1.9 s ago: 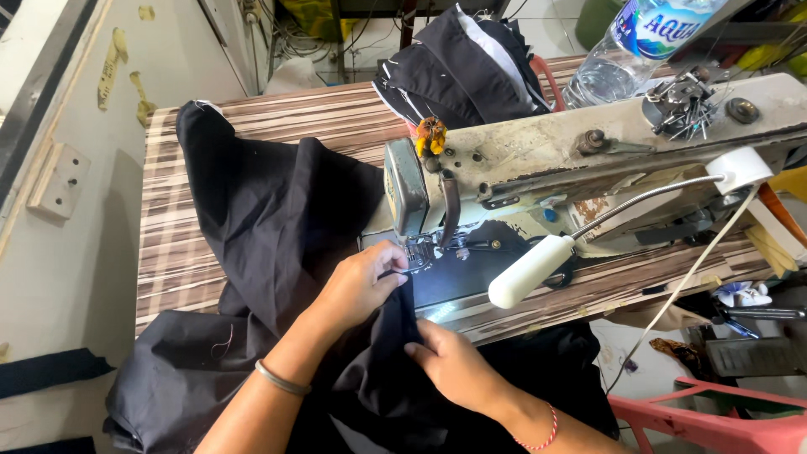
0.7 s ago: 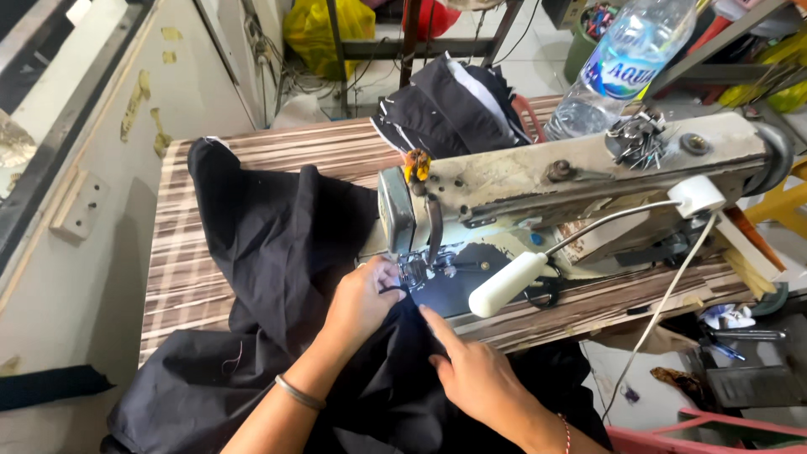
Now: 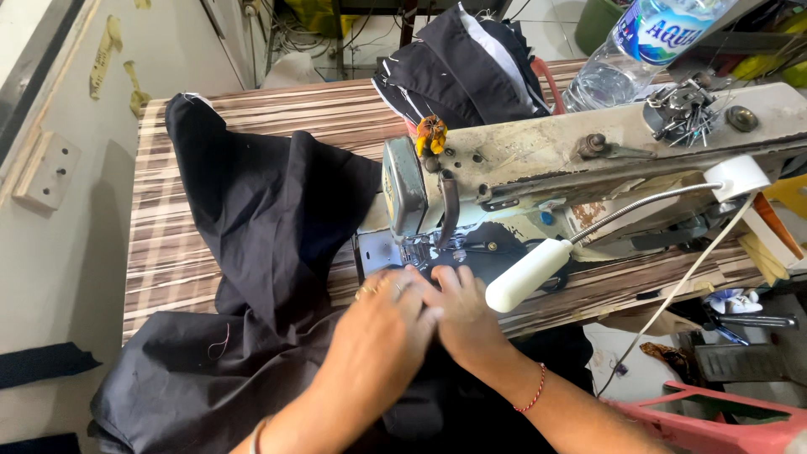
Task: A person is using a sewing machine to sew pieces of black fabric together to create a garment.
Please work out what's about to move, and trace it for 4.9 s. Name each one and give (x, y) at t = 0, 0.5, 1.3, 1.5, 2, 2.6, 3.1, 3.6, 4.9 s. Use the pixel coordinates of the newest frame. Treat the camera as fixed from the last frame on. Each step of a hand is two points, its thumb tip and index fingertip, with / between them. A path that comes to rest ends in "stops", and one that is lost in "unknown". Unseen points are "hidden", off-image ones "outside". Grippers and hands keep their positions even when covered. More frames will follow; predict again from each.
left hand: (426, 311)/(420, 293) (432, 333)/(412, 277) (430, 321)/(409, 275) (424, 294)/(408, 272) (402, 272)/(389, 265) (400, 271)/(389, 239) (398, 271)/(382, 235) (402, 273)/(391, 246) (428, 317)/(405, 266)
right hand: (427, 293)/(410, 269) (458, 259)/(455, 253) (448, 244)/(443, 251) (423, 246)/(436, 258) (413, 289)/(424, 282) (413, 294)/(423, 303) (407, 297)/(420, 300) (415, 307)/(422, 282) (434, 247)/(443, 260)

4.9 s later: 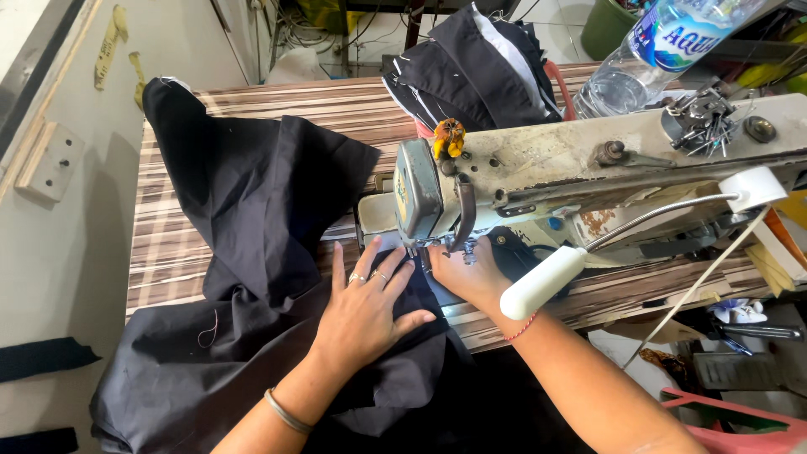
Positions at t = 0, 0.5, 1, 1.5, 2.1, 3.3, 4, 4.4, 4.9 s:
large black fabric garment: (284, 300) (283, 297) (283, 295) (282, 294) (280, 309) (294, 315) (307, 317) (289, 309) (289, 310)
black-handled scissors: (546, 273) (546, 273) (546, 273) (546, 273) (546, 273) (546, 273) (546, 273) (538, 264) (510, 295)
left hand: (433, 319)/(410, 266) (433, 318)/(412, 270) (433, 316)/(413, 272) (435, 319)/(411, 269) (416, 287)/(411, 272) (415, 323)/(411, 298) (458, 362)/(458, 361) (395, 280)/(393, 282) (402, 277)/(400, 279)
right hand: (439, 248)/(448, 261) (433, 246)/(448, 267) (440, 244)/(443, 261) (443, 246)/(454, 264) (421, 298)/(419, 302) (463, 304)/(463, 324) (479, 245)/(487, 236) (473, 259)/(478, 262) (430, 289)/(441, 281)

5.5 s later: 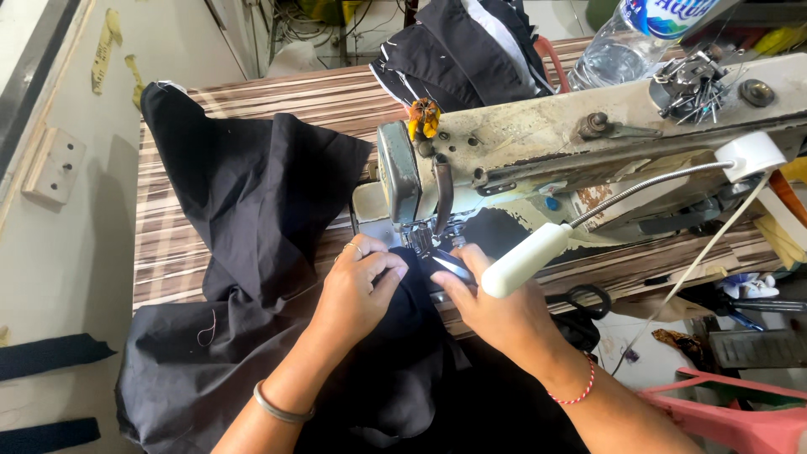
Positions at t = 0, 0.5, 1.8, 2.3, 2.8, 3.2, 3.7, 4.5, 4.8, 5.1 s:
black-handled scissors: (520, 285) (504, 277) (512, 291) (543, 253) stops
left hand: (401, 267)/(403, 268) (401, 268)/(401, 269) (400, 262)/(398, 263) (399, 235)/(397, 233) stops
right hand: (444, 272)/(450, 261) (438, 265)/(438, 263) (435, 267)/(435, 269) (466, 232)/(473, 237) stops

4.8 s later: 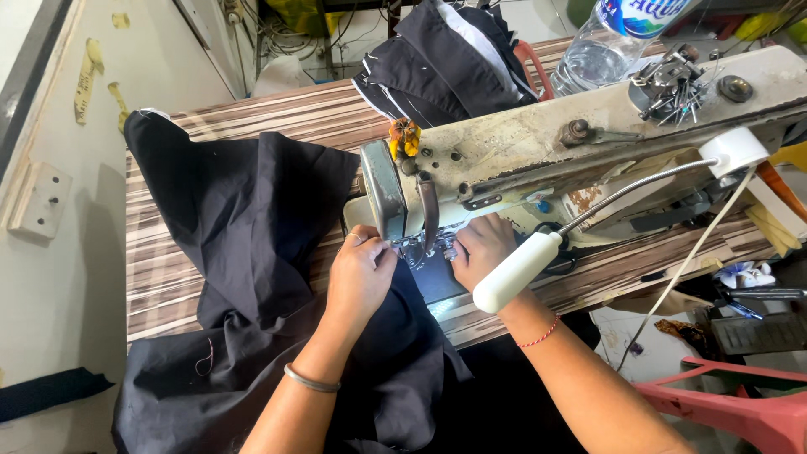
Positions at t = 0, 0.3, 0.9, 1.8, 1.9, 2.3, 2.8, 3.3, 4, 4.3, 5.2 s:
right hand: (456, 240)/(463, 246) (456, 240)/(462, 246) (457, 241)/(463, 247) (457, 240)/(463, 246) (457, 240)/(463, 246) (457, 240)/(462, 245) (457, 240)/(464, 247) (457, 240)/(464, 246) (457, 239)/(463, 246) (458, 241)/(464, 247) (405, 245)/(420, 253)

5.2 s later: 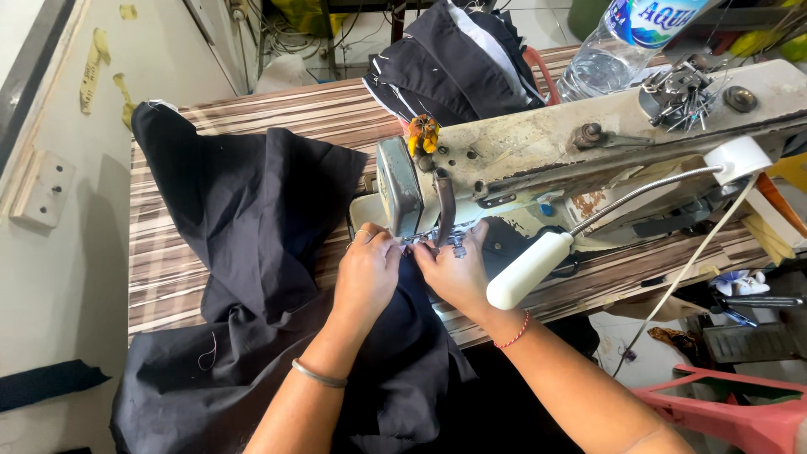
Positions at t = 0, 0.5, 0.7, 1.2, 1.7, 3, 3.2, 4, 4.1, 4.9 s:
large black fabric garment: (285, 314) (285, 314) (285, 314) (286, 314) (285, 315) (287, 319) (290, 321) (287, 331) stops
left hand: (396, 248)/(393, 249) (397, 247)/(395, 247) (397, 247)/(394, 247) (396, 247)/(395, 246) (398, 247)/(395, 246) (408, 248)/(394, 244) (419, 278)/(410, 280) (413, 291)/(407, 268) (430, 294)/(416, 259) (413, 290)/(413, 292)
right hand: (411, 245)/(426, 253) (414, 246)/(425, 250) (416, 247)/(430, 248) (413, 243)/(422, 247) (410, 242)/(420, 248) (452, 259)/(453, 246) (437, 270)/(429, 256) (445, 281)/(426, 279) (443, 283)/(426, 281) (435, 281)/(422, 287)

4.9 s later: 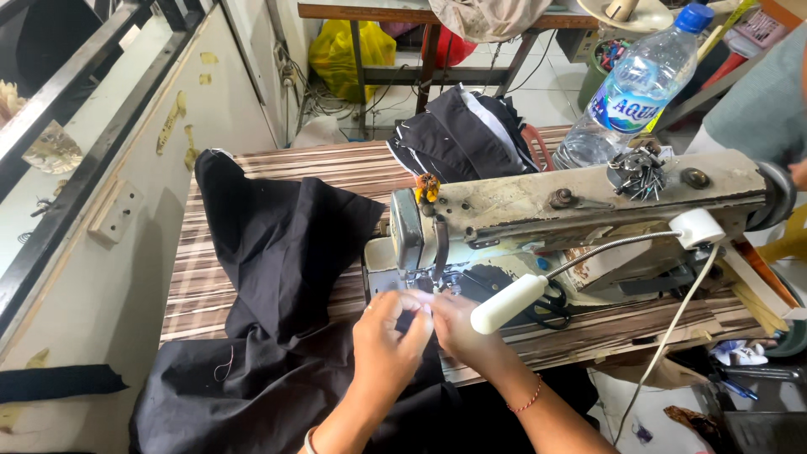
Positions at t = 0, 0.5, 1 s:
left hand: (417, 312)/(417, 313) (434, 307)/(420, 277) (426, 299)/(420, 302)

